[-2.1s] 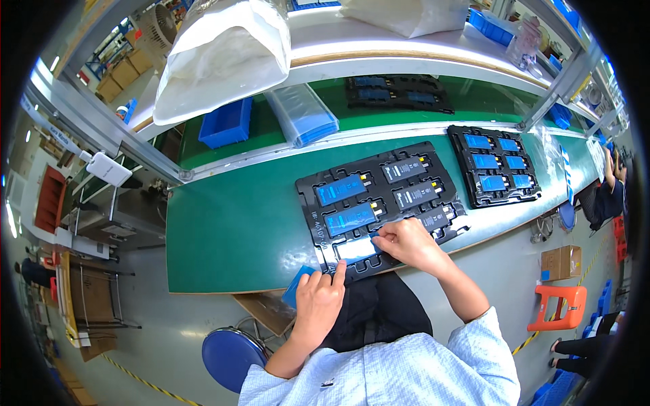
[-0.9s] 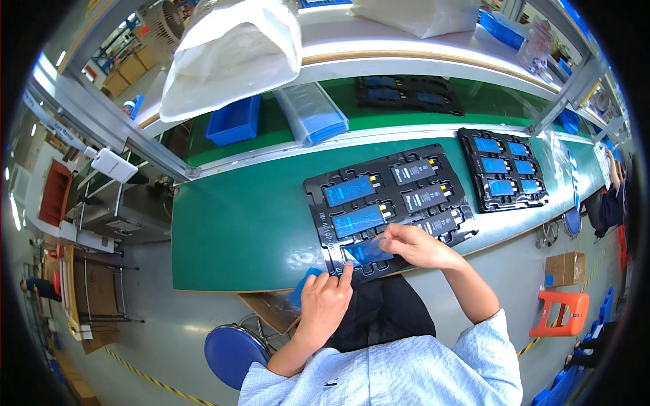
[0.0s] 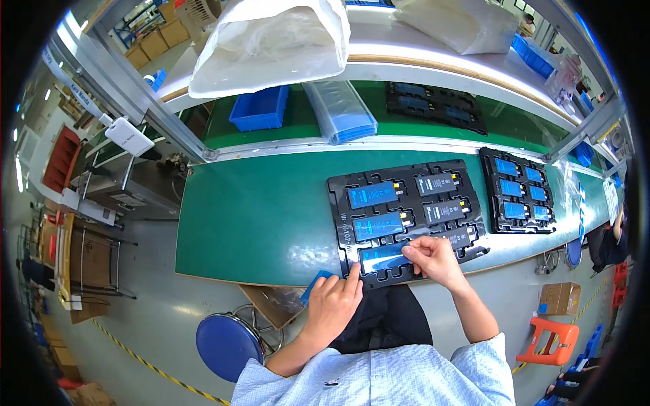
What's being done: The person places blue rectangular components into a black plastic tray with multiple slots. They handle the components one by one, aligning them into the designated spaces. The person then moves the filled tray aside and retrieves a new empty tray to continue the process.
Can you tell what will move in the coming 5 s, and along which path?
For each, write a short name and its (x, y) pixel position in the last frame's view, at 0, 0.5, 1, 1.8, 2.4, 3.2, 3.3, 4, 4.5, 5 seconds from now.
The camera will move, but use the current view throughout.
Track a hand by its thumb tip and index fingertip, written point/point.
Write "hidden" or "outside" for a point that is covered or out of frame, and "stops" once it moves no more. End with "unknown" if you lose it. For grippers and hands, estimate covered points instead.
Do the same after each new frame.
blue protective film: hidden hidden hidden hidden (401, 309) (426, 301) (429, 298) (446, 240) stops
clear backing sheet for blue films: (317, 288) (317, 288) (315, 288) (349, 323) (397, 318) (420, 311) (422, 310) (422, 308) (416, 306) (416, 306)
left hand: (360, 285)/(358, 266) (359, 286)/(357, 266) (356, 289)/(365, 266) (352, 319)/(357, 295) (386, 324)/(384, 293) (417, 309)/(406, 311) (423, 307)/(408, 311) (427, 271)/(425, 259) stops
right hand: (405, 250)/(407, 254) (404, 251)/(406, 254) (402, 251)/(405, 253) (407, 301)/(410, 292) (416, 318)/(418, 312) (443, 299)/(440, 290) (443, 296)/(439, 289) (464, 231)/(461, 235) (462, 236)/(460, 238) unknown

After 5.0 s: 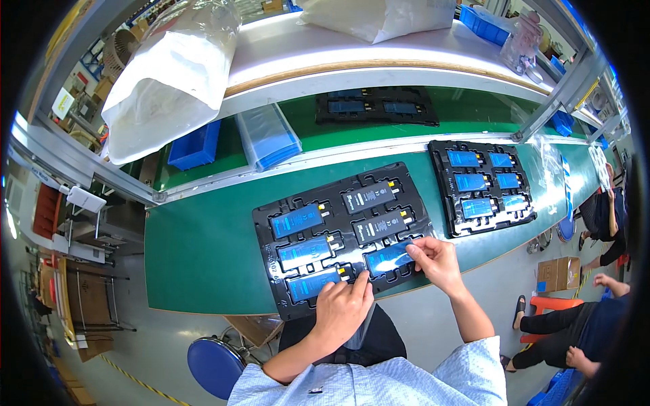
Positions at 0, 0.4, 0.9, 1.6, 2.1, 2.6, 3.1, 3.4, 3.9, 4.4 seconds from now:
blue protective film: hidden hidden hidden (380, 310) (387, 293) (379, 226) (378, 227) (378, 228) (376, 227) (373, 227)
clear backing sheet for blue films: (360, 329) (361, 331) (358, 335) (376, 315) (379, 309) (360, 311) (349, 307) (350, 305) (350, 303) (345, 302)
left hand: (369, 288)/(366, 276) (370, 292)/(374, 273) (371, 294)/(374, 275) (364, 313)/(354, 275) (364, 293)/(354, 284) (354, 256)/(353, 243) (352, 257)/(352, 243) (353, 257)/(355, 238) stops

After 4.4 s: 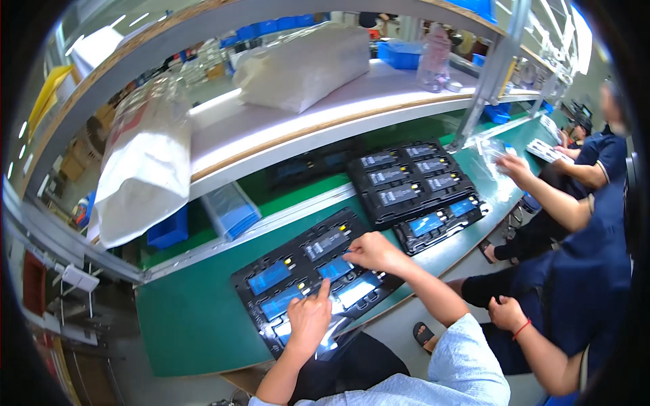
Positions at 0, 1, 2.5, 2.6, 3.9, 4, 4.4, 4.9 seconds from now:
blue protective film: hidden (356, 325) (360, 356) (359, 353) (352, 313) (362, 270) (327, 242) (327, 244)
clear backing sheet for blue films: (330, 337) (353, 348) (362, 371) (362, 368) (342, 332) (308, 313) (300, 303) (301, 305)
left hand: (326, 299)/(326, 283) (348, 334)/(345, 309) (355, 359)/(362, 346) (354, 356)/(359, 344) (327, 326)/(331, 321) (273, 308)/(275, 304) (298, 269)/(296, 260) (308, 273)/(306, 261)
right hand: (347, 258)/(353, 256) (371, 333)/(365, 313) (369, 354)/(366, 352) (367, 352)/(365, 346) (367, 308)/(367, 305) (383, 257)/(382, 258) (341, 230)/(345, 234) (341, 235)/(345, 238)

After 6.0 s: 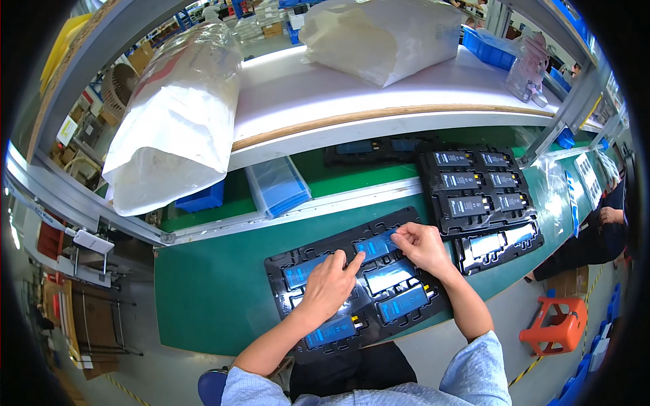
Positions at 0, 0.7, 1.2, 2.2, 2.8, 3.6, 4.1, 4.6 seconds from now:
clear backing sheet for blue films: (345, 308) (361, 325) (344, 378) (261, 339) hidden hidden hidden hidden
left hand: (351, 275)/(364, 255) (361, 298)/(368, 281) (319, 386)/(323, 380) (251, 351)/(259, 347) (262, 343)/(265, 343) (308, 313)/(289, 286) (302, 313)/(283, 287) (424, 178)/(413, 180)
right hand: (395, 238)/(398, 237) (385, 329)/(391, 300) (368, 375)/(366, 369) (366, 335)/(369, 336) (361, 336)/(364, 335) (359, 334)/(362, 332) (401, 355)/(395, 352) (514, 179)/(515, 194)

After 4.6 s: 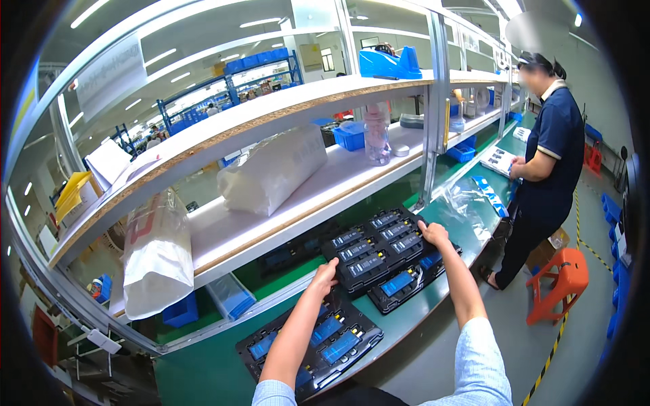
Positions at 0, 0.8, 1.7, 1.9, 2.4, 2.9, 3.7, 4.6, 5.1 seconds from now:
blue protective film: (303, 378) (303, 378) (303, 378) (303, 378) (303, 378) (303, 378) (303, 378) (289, 373) (372, 302)
blue protective film: (340, 347) (340, 347) (340, 347) (340, 347) (340, 347) (340, 347) (340, 347) (343, 336) (418, 269)
blue protective film: (326, 331) (326, 331) (326, 331) (326, 331) (326, 331) (326, 331) (326, 331) (326, 318) (401, 255)
blue protective film: (322, 310) (322, 310) (322, 310) (322, 310) (322, 310) (322, 310) (322, 310) (311, 300) (388, 241)
black plastic tray of blue-filmed batteries: (313, 343) (313, 343) (313, 343) (313, 343) (313, 343) (313, 343) (307, 344) (304, 336) (381, 270)
stack of black trays with black batteries: (378, 248) (370, 265) (190, 380) (197, 375) (197, 368) stops
left hand: (339, 259)/(336, 264) (326, 287)/(325, 284) outside/(168, 403) (169, 398)/(173, 397) (166, 386)/(164, 387) (163, 386)/(153, 389) (272, 386)/(252, 373) (263, 387)/(232, 370) (336, 309)/(331, 290)
right hand: (419, 221)/(431, 230) (423, 230)/(422, 246) (209, 361)/(233, 358) (216, 359)/(236, 360) (213, 354)/(224, 348) (295, 326)/(305, 321) (372, 320)/(375, 320) (376, 319)/(371, 307) (440, 252)/(437, 246)

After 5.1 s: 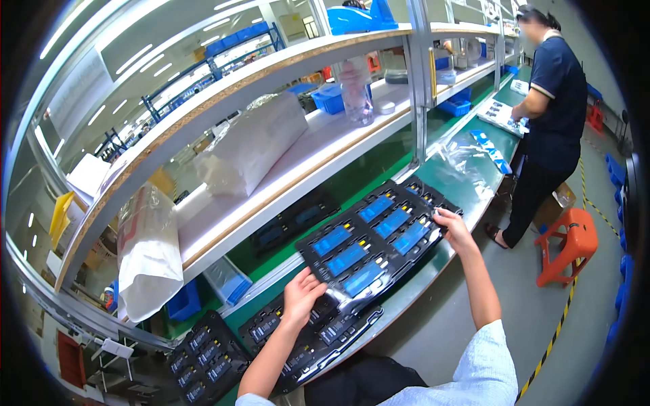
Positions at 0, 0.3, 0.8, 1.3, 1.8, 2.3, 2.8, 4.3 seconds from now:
blue protective film: (362, 278) (400, 246) (394, 252) stops
blue protective film: (410, 238) (438, 213) (432, 219) stops
blue protective film: (391, 223) (423, 202) (416, 207) stops
blue protective film: (376, 208) (409, 191) (401, 196) stops
black plastic tray of blue-filmed batteries: (371, 242) (407, 217) (400, 222) stops
left hand: (327, 287)/(320, 266) (371, 252)/(366, 240) (370, 261)/(354, 245) (388, 260)/(364, 244) (386, 260)/(364, 245) (382, 262)/(366, 248) (229, 304)/(225, 293) (233, 304)/(231, 292)
right hand: (435, 215)/(431, 209) (456, 197)/(456, 192) (454, 203)/(454, 199) (458, 195)/(459, 195) (461, 197)/(461, 197) (464, 195)/(466, 199) (455, 192)/(458, 191) (253, 276)/(259, 276)

